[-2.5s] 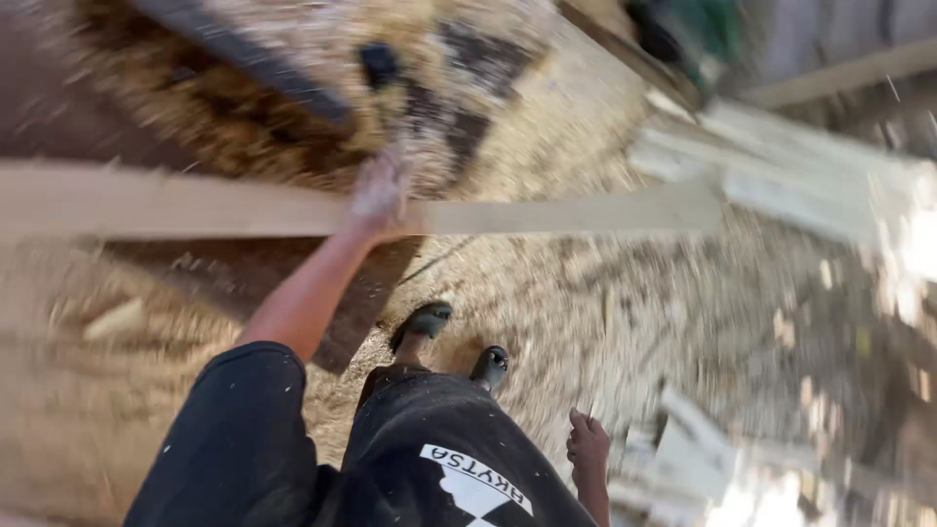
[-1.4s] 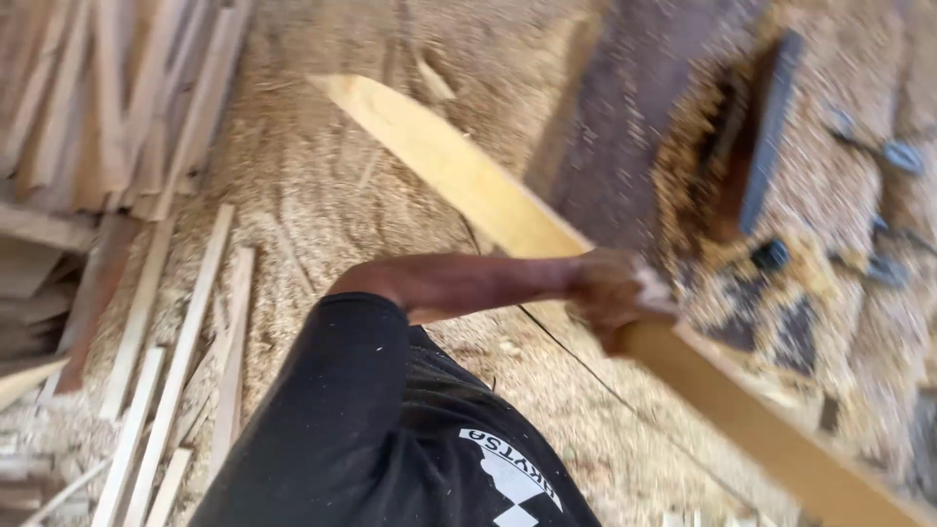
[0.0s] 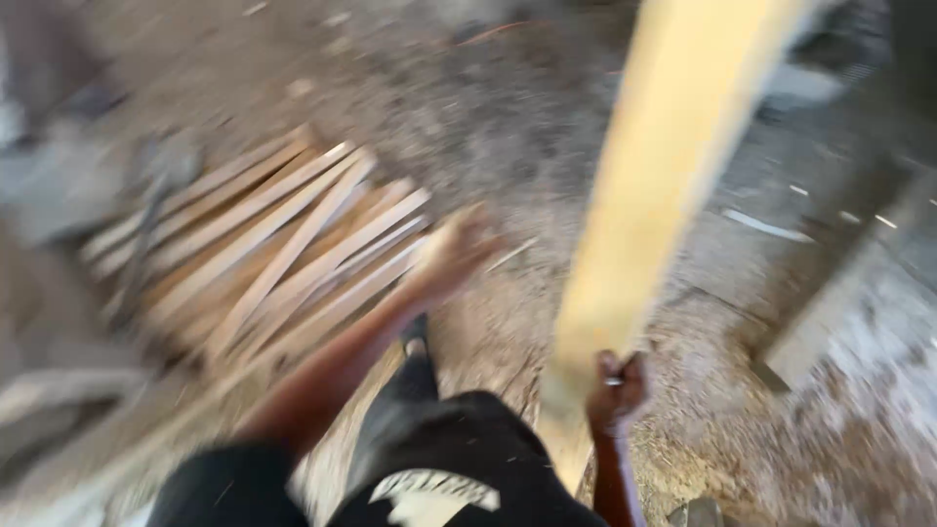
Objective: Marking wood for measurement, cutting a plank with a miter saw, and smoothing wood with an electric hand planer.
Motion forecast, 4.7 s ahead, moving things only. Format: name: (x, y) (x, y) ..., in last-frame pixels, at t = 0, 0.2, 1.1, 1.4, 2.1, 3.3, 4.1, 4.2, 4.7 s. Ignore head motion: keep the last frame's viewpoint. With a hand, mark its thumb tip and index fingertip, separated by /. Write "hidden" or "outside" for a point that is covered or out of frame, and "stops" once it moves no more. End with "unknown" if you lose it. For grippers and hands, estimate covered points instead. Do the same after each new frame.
long curved pale wooden plank: (651, 176) (570, 101) outside outside outside outside outside outside outside
slim silver marking pen: (613, 381) (596, 278) outside outside outside outside outside outside outside
left hand: (503, 244)/(483, 209) (381, 292)/(385, 280) unknown
right hand: (598, 353)/(605, 370) (592, 258)/(601, 273) outside outside outside outside outside outside outside

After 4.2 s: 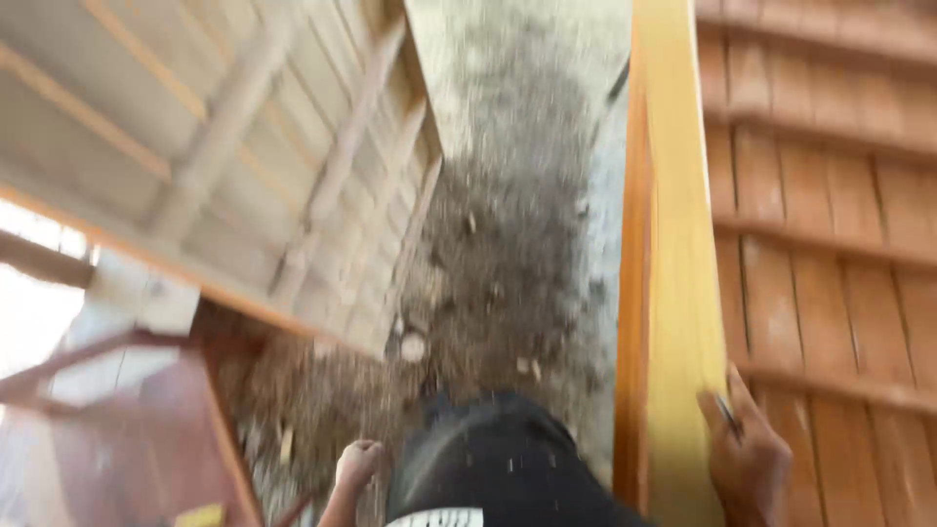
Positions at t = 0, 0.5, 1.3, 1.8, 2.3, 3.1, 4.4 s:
long curved pale wooden plank: (681, 234) (734, 45) outside outside outside outside outside
slim silver marking pen: (728, 416) (777, 145) outside outside outside outside outside
left hand: (390, 428)/(390, 429) (472, 140)/(471, 140) outside outside outside outside outside
right hand: (726, 392)/(749, 371) (789, 132)/(804, 129) outside outside outside outside outside

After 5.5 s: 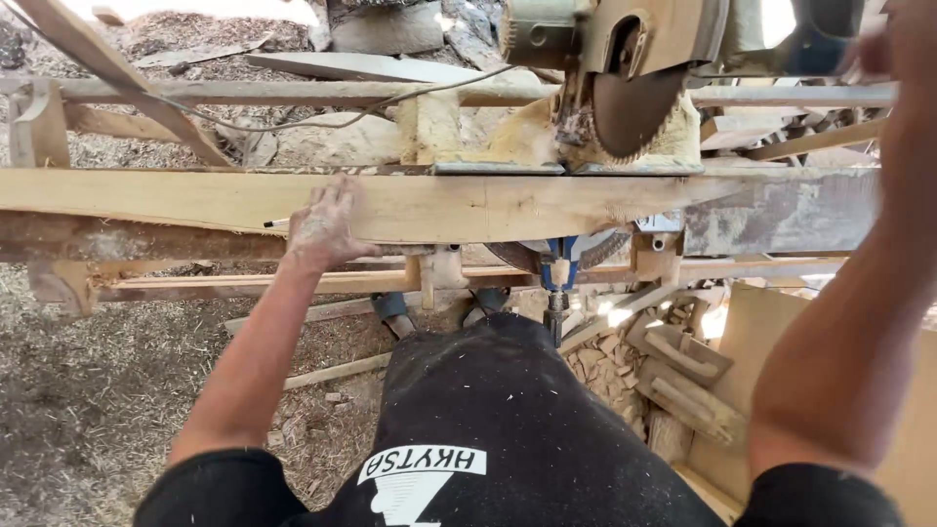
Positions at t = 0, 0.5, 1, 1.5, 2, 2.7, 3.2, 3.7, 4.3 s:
long curved pale wooden plank: (300, 205) (302, 199) (291, 203) (291, 202) (289, 200) (292, 202) (288, 200) stops
slim silver marking pen: (280, 222) (298, 202) (292, 213) (319, 194) (318, 208) stops
dusty miter saw with blue handle: (630, 81) (622, 117) (617, 143) (613, 163) (605, 175) stops
left hand: (381, 244)/(351, 170) (388, 253)/(372, 164) (385, 255)/(367, 164) (403, 256)/(398, 163) stops

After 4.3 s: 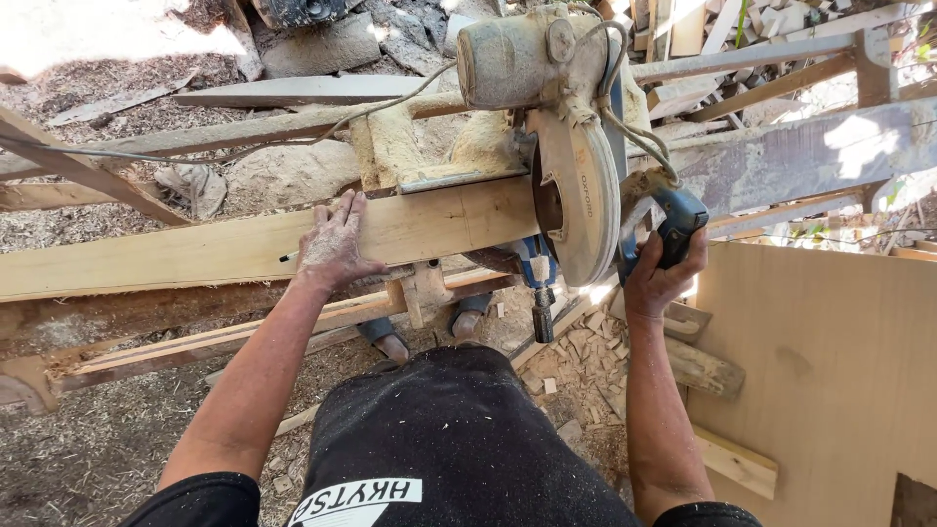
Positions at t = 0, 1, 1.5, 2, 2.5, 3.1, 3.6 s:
long curved pale wooden plank: (249, 249) (244, 253) (253, 249) (256, 248) (255, 247) (258, 246) (211, 282)
slim silver marking pen: (291, 256) (292, 259) (292, 259) (295, 258) (293, 256) (296, 257) (255, 300)
dusty miter saw with blue handle: (568, 173) (569, 168) (564, 176) (569, 165) (567, 173) (573, 165) (578, 83)
left hand: (384, 275)/(359, 194) (384, 278)/(357, 197) (384, 278)/(359, 195) (386, 277)/(360, 195) (383, 277)/(356, 195) (384, 273)/(361, 188) (358, 318)/(328, 231)
right hand: (656, 237)/(702, 229) (661, 232)/(709, 220) (650, 244)/(696, 240) (670, 225)/(719, 211) (648, 249)/(694, 245) (667, 228)/(715, 214) (795, 17)/(776, 10)

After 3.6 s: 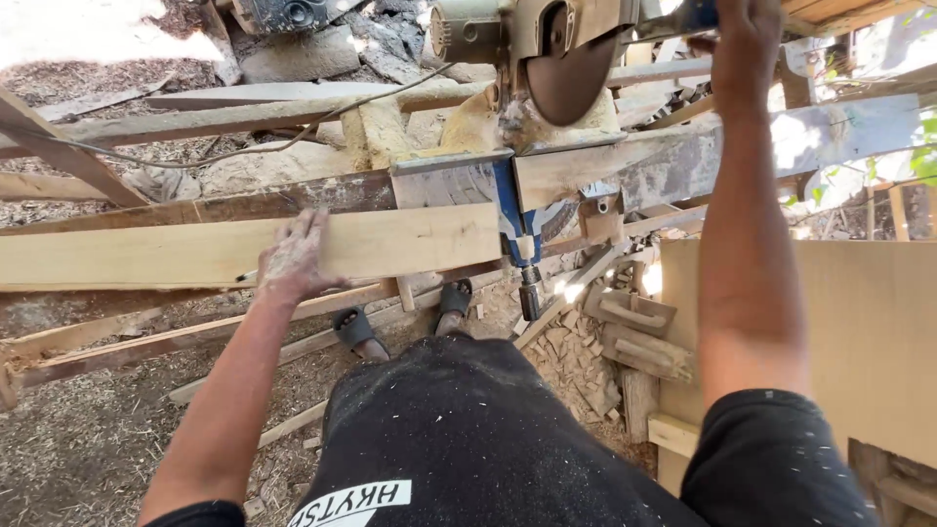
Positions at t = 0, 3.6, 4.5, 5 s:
long curved pale wooden plank: (205, 255) outside hidden hidden
left hand: (352, 295)/(322, 210) outside unknown

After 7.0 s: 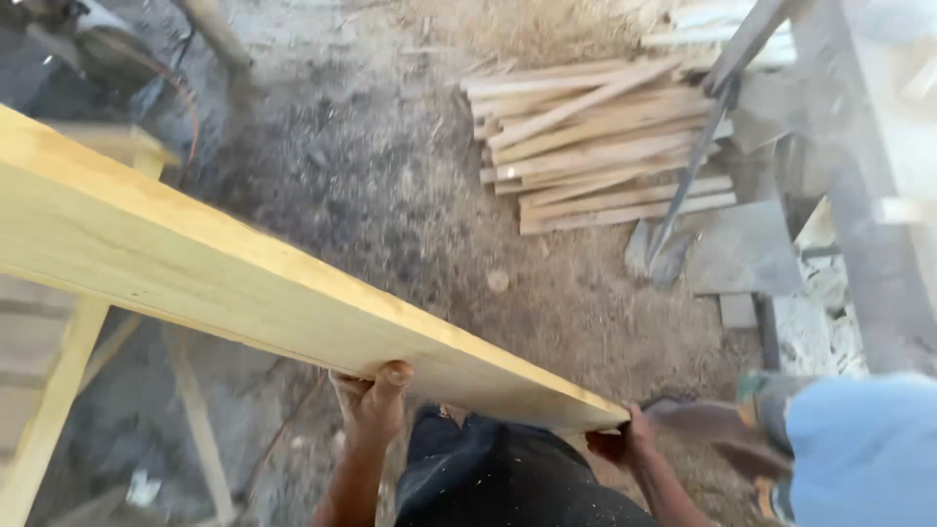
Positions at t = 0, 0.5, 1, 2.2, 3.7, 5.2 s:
long curved pale wooden plank: (300, 307) outside outside outside outside outside
left hand: (401, 368)/(394, 354) (377, 67)/(385, 73) outside outside outside outside
right hand: (622, 397)/(595, 407) (581, 288)/(560, 296) unknown

